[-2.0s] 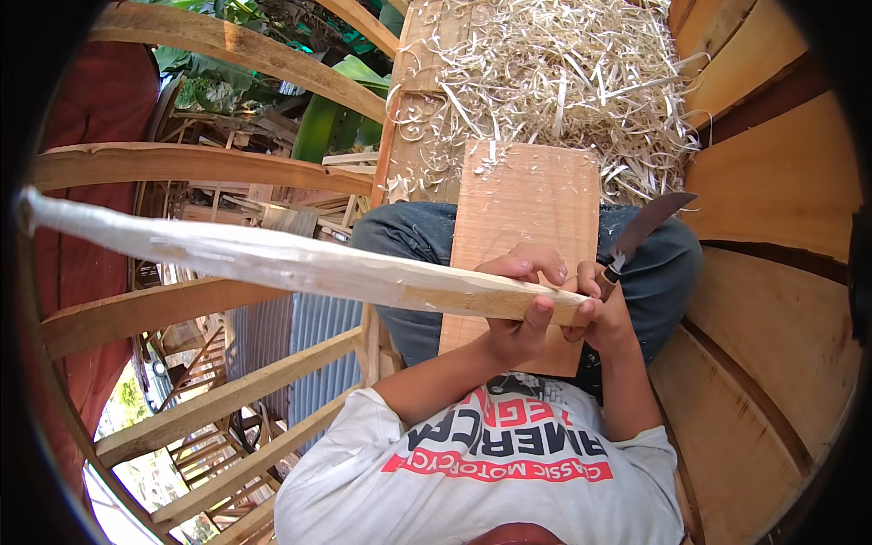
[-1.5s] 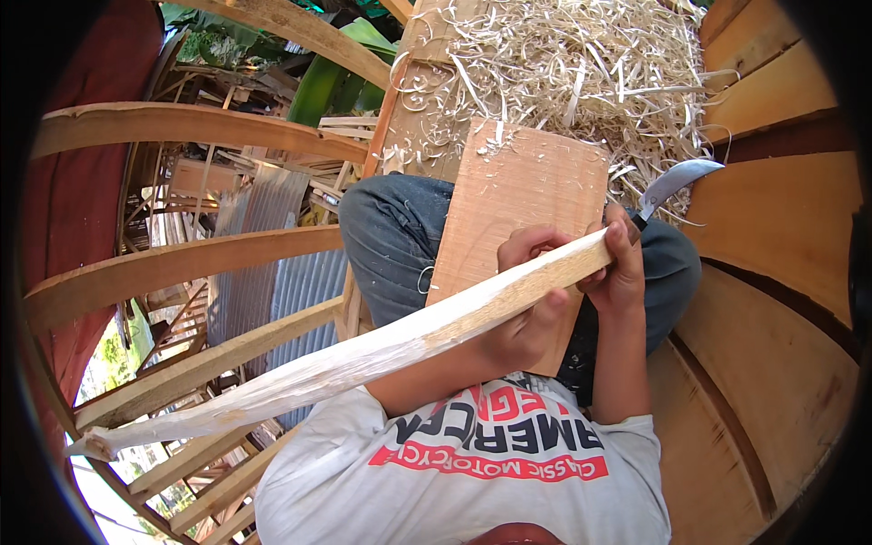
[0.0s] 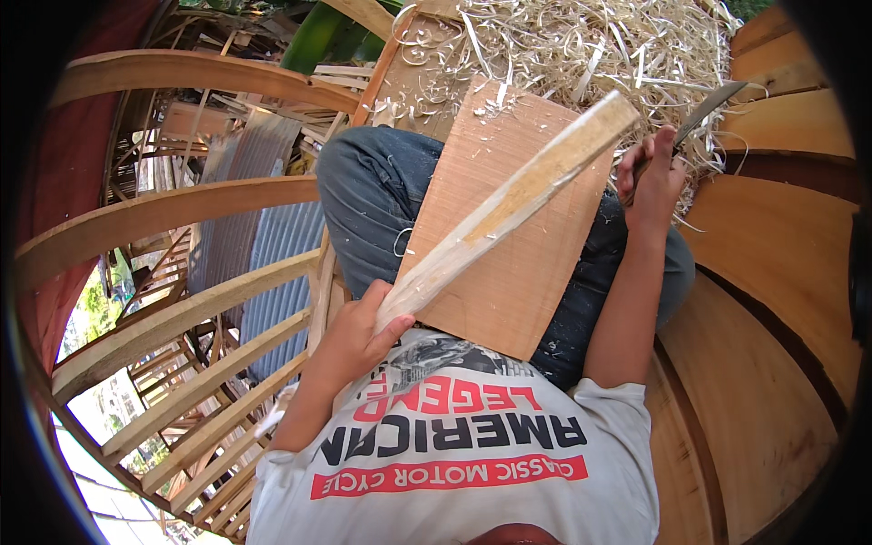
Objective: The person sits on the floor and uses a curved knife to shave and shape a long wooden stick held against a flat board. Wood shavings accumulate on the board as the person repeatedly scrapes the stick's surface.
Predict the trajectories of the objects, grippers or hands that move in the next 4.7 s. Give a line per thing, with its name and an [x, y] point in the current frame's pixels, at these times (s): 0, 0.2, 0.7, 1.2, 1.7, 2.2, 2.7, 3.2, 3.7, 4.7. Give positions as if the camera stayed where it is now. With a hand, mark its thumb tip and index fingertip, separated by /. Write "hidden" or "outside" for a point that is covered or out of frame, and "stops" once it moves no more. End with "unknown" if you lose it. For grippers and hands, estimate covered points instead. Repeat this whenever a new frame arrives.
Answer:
long wooden stick: [443, 262] [420, 210] [430, 183] [435, 198] [436, 194] [431, 189] [436, 183] [439, 184] [441, 193] [443, 192]
curved knife: [688, 125] [631, 138] [471, 188] [481, 154] [517, 111] [509, 105] [482, 122] [481, 117] [456, 172] [471, 165]
left hand: [411, 317]/[394, 301] [404, 292]/[388, 286] [407, 263]/[396, 251] [409, 258]/[403, 247] [410, 256]/[403, 247] [409, 251]/[402, 243] [406, 253]/[401, 251] stops
right hand: [661, 125]/[637, 152] [619, 141]/[613, 183] [476, 203]/[527, 217] [489, 168]/[544, 167] [520, 127]/[580, 131] [505, 121]/[561, 139] [498, 172]/[508, 171] [502, 155]/[510, 149] [482, 202]/[486, 196] [496, 214]/[496, 202]

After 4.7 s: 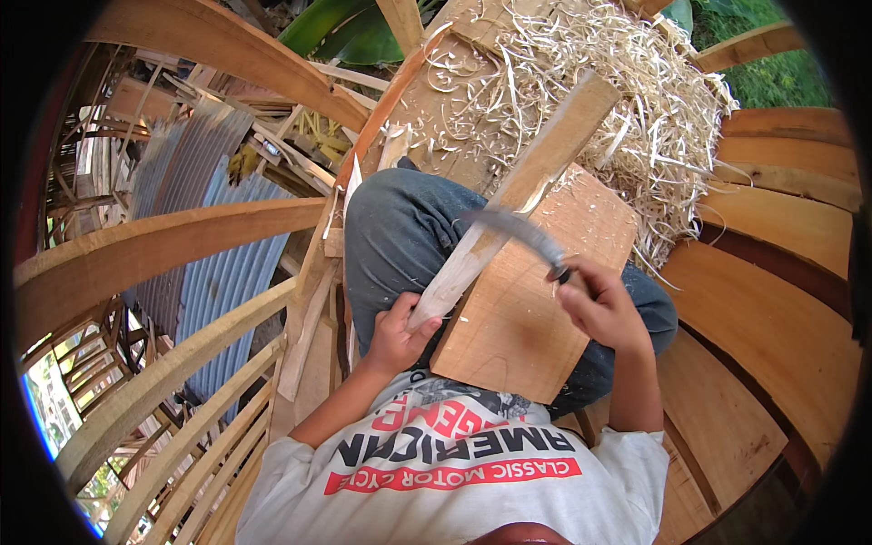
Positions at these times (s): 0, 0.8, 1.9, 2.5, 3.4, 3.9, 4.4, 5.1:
curved knife: [531, 237] [566, 202] [525, 223] [563, 195] [678, 165] [537, 221] [532, 219] [612, 154]
right hand: [557, 292]/[551, 277] [585, 264]/[580, 244] [545, 280]/[548, 258] [574, 260]/[576, 238] [642, 219]/[636, 219] [559, 278]/[552, 276] [577, 245]/[568, 241] [620, 219]/[609, 220]

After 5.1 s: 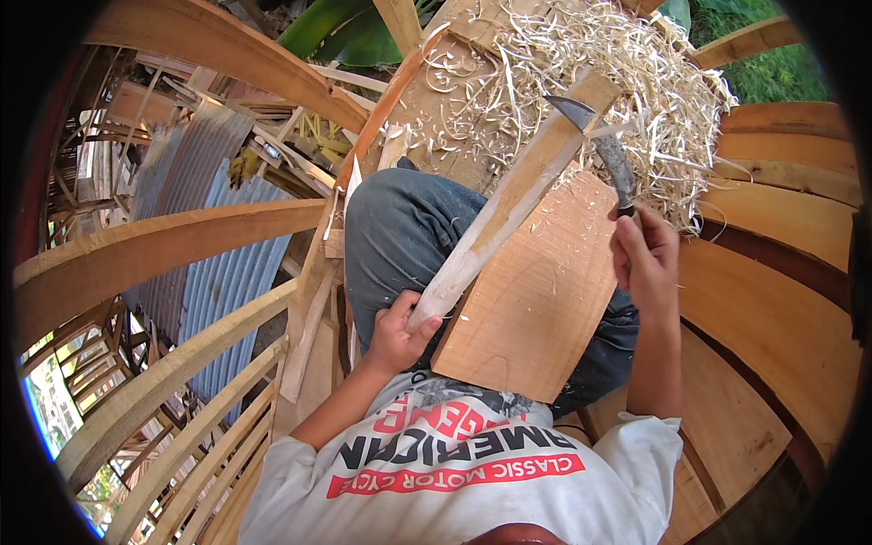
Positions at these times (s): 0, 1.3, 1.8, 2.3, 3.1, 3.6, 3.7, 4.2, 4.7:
long wooden stick: [477, 243] [480, 244] [484, 246] [474, 237] [472, 230] [476, 232] [466, 229] stops
curved knife: [610, 153] [567, 187] [737, 117] [534, 214] [578, 151] [587, 143] [553, 147] [530, 171] [618, 101]
right hand: [619, 217]/[609, 218] [582, 215]/[619, 240] [722, 139]/[716, 181] [544, 233]/[595, 248] [575, 177]/[622, 206] [584, 158]/[629, 189] [545, 179]/[589, 202] [537, 190]/[584, 197] [627, 127]/[637, 162]

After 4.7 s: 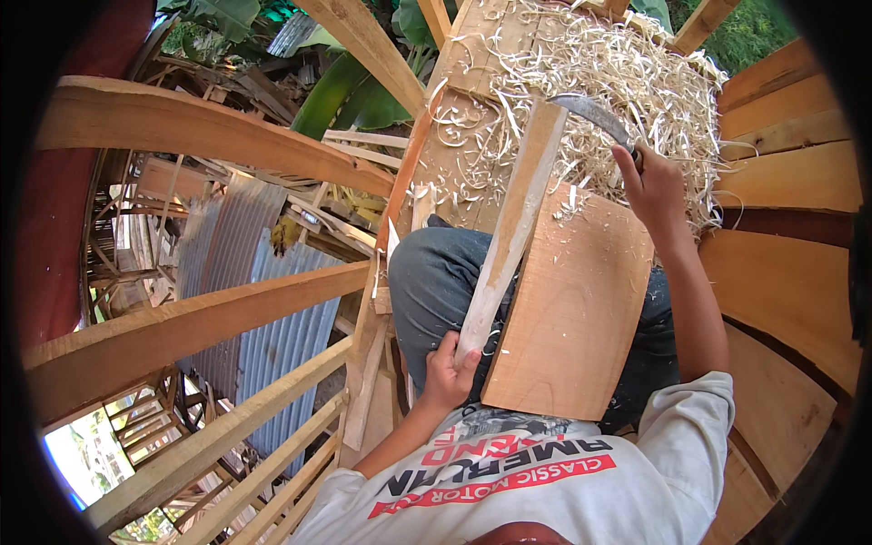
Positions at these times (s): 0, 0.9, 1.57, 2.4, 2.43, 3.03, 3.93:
long wooden stick: [497, 268] [507, 291] stops
curved knife: [605, 121] [540, 268] [577, 197] [589, 148] [608, 129] [537, 260] [578, 172]
right hand: [617, 145]/[638, 174] [554, 285]/[599, 287] [598, 204]/[646, 220] [601, 172]/[642, 198] [625, 152]/[660, 187] [549, 277]/[598, 280] [586, 189]/[630, 217]

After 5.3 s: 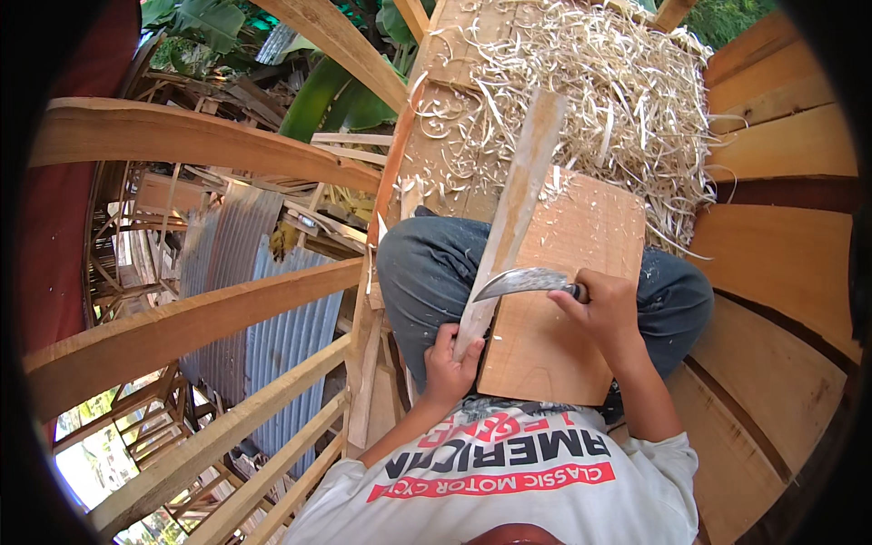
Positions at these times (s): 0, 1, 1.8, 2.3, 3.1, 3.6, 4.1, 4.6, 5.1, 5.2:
long wooden stick: [499, 259] [498, 260] [512, 266] [491, 269] [474, 244] [478, 244] [489, 238] [491, 230] [480, 247] [479, 247]
curved knife: [534, 279] [528, 262] [624, 141] [632, 171] [656, 175] [547, 236] [505, 253] [519, 230] [515, 216] [516, 211]
left hand: [479, 340]/[466, 336] [482, 334]/[469, 328] [488, 336]/[475, 330] [478, 353]/[471, 335] [470, 337]/[468, 320] [473, 324]/[473, 315] [476, 328]/[473, 327] [477, 325]/[472, 323] [473, 320]/[471, 318] [473, 319]/[471, 318]
right hand: [550, 293]/[585, 297] [538, 271]/[590, 262] [638, 163]/[667, 191] [640, 192]/[657, 217] [651, 191]/[658, 213] [581, 236]/[593, 246] [553, 246]/[559, 245] [558, 225]/[564, 223] [554, 215]/[563, 211] [554, 211]/[563, 207]

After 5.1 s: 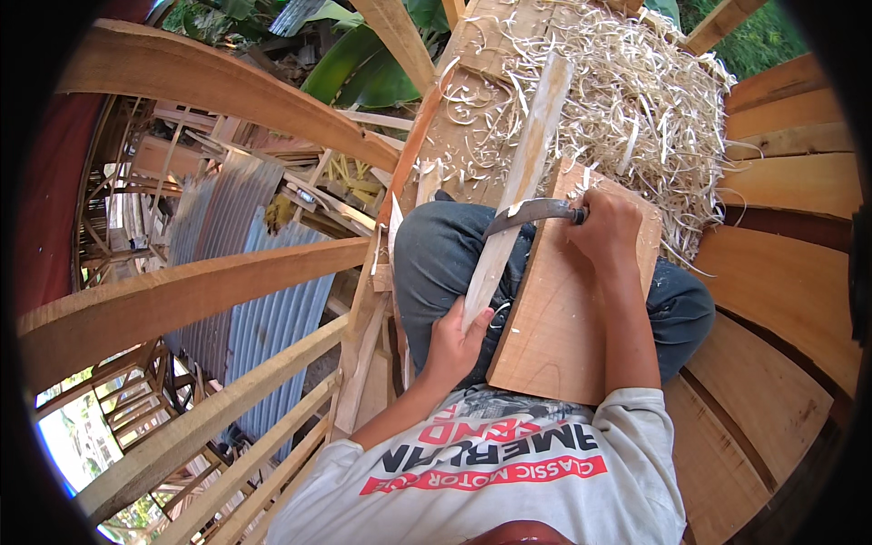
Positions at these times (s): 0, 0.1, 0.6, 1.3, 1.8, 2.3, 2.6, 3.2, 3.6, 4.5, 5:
long wooden stick: [501, 237] [500, 237] [507, 243] [514, 247] [518, 237] [512, 238] [519, 255] [517, 238] [512, 231] [518, 240] [512, 235]
curved knife: [538, 210] [539, 205] [628, 181] [669, 105] [531, 242] [550, 204] [570, 201] [630, 139] [555, 189] [694, 107] [551, 172]
right hand: [576, 214]/[585, 211] [577, 210]/[585, 207] [638, 205]/[650, 223] [667, 134]/[674, 158] [571, 245]/[584, 236] [596, 208]/[612, 206] [605, 192]/[614, 186] [640, 165]/[641, 166] [579, 204]/[608, 207] [690, 128]/[686, 166] [574, 190]/[611, 198]

